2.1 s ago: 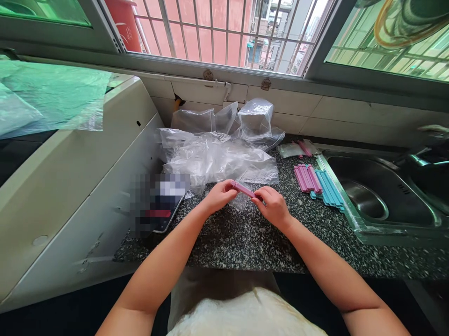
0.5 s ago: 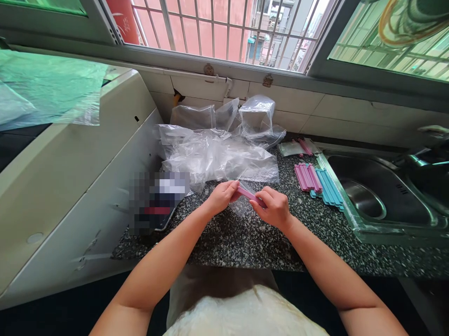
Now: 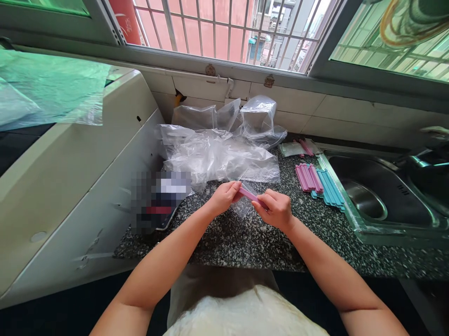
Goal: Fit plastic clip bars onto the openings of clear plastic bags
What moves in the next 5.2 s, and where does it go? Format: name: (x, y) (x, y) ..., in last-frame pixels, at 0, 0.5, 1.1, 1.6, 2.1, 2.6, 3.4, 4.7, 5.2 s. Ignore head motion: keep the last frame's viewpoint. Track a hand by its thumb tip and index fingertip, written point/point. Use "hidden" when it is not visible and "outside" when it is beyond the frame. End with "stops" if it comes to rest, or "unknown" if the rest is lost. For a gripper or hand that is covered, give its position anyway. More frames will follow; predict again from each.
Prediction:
pink plastic sealing clip: (247, 193) (248, 194) (247, 193) (248, 193) (249, 194) (253, 192) (261, 194) (267, 192) (267, 190)
small clear plastic bag: (243, 204) (243, 205) (244, 206) (243, 205) (243, 204) (242, 201) (241, 197) (239, 193) (237, 191)
left hand: (245, 180)/(238, 196) (245, 180)/(241, 195) (243, 181)/(240, 196) (243, 180)/(240, 195) (243, 179)/(239, 195) (241, 178)/(237, 193) (238, 174)/(236, 188) (229, 171)/(230, 183) (227, 171)/(228, 180)
right hand: (253, 200)/(257, 203) (254, 201)/(258, 203) (256, 201)/(258, 203) (255, 201)/(258, 202) (257, 201)/(259, 199) (261, 200)/(261, 196) (268, 196)/(269, 194) (275, 195)/(276, 193) (278, 193)/(278, 192)

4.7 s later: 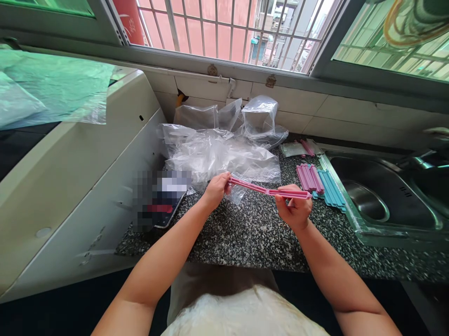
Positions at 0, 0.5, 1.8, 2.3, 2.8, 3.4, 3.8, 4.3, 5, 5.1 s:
pink plastic sealing clip: (267, 191) (267, 190) (268, 187) (267, 190) (266, 190) (268, 189) (275, 184) (263, 188) stops
left hand: (230, 171)/(231, 182) (228, 170)/(229, 180) (230, 168)/(230, 182) (232, 168)/(229, 183) (232, 168)/(229, 184) (240, 183)/(235, 183) (245, 186)/(237, 188) (246, 188)/(238, 190) (245, 182)/(235, 190) (246, 182)/(235, 190)
right hand: (276, 195)/(277, 193) (279, 193)/(278, 192) (276, 191)/(276, 186) (265, 193)/(266, 191) (264, 192)/(265, 192) (267, 191)/(267, 191) (273, 186)/(273, 184) (263, 191)/(263, 189) stops

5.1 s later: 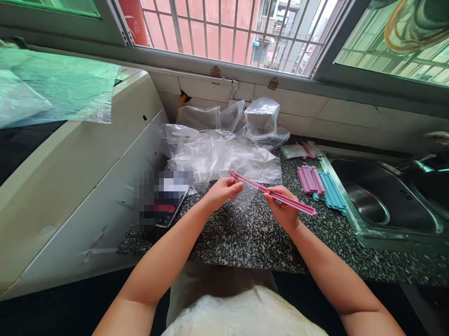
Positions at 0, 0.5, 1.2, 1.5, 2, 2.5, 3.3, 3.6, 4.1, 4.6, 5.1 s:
pink plastic sealing clip: (267, 190) (265, 191) (261, 194) (260, 194) (259, 194) (258, 193) (253, 188) (249, 187) (246, 187) stops
left hand: (248, 183)/(237, 191) (247, 182)/(238, 187) (244, 180)/(235, 186) (242, 180)/(235, 185) (240, 178)/(233, 184) (242, 180)/(235, 186) (243, 182)/(240, 186) stops
right hand: (266, 193)/(266, 192) (265, 194)/(265, 193) (260, 196)/(260, 196) (260, 197)/(259, 197) (262, 197)/(261, 193) (263, 197)/(262, 193) (261, 196)/(259, 193) (260, 197)/(257, 194) (258, 197)/(253, 193) (256, 197)/(252, 194) (255, 198)/(251, 196)

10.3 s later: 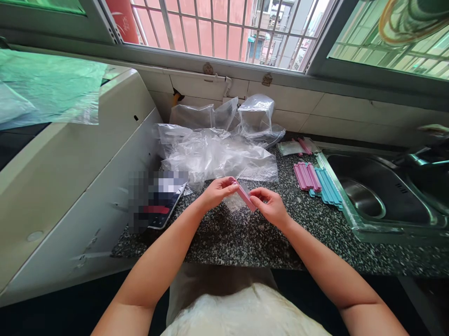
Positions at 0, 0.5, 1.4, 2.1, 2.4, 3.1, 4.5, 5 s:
pink plastic sealing clip: (243, 194) (244, 195) (242, 193) (242, 193) (244, 191) (252, 182) (247, 185) (245, 182)
small clear plastic bag: (236, 202) (236, 202) (235, 203) (237, 203) (240, 201) (250, 192) (243, 193) (241, 191)
left hand: (241, 185)/(237, 191) (242, 186)/(237, 190) (243, 187)/(237, 192) (244, 187)/(237, 193) (245, 186)/(239, 191) (246, 192)/(240, 198) (241, 181)/(233, 186) (238, 178)/(231, 183)
right hand: (250, 197)/(247, 197) (251, 197)/(251, 199) (245, 201)/(246, 203) (247, 200)/(248, 203) (250, 197)/(251, 200) (260, 189)/(260, 193) (252, 196)/(253, 192) (248, 199)/(249, 202)

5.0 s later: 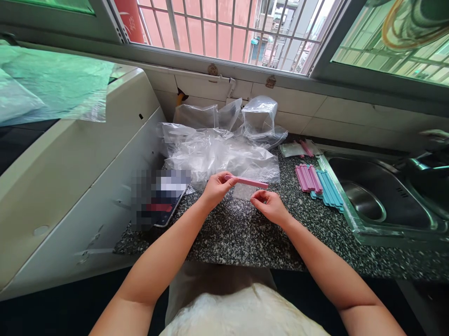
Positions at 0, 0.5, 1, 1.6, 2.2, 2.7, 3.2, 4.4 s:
pink plastic sealing clip: (248, 182) (250, 184) (258, 190) (289, 163) (309, 143) hidden hidden (307, 146)
small clear plastic bag: (244, 191) (246, 193) (255, 198) (282, 173) (303, 147) (301, 149) (302, 148) (295, 149)
left hand: (242, 178)/(234, 183) (244, 181)/(237, 185) (250, 185)/(242, 188) (279, 174)/(274, 177) (298, 146)/(296, 149) (293, 149)/(293, 151) (297, 150)/(297, 151) (183, 140)/(184, 143)
right hand: (250, 199)/(251, 202) (258, 192)/(258, 185) (264, 193)/(262, 190) (296, 172)/(294, 172) (310, 150)/(311, 152) unknown

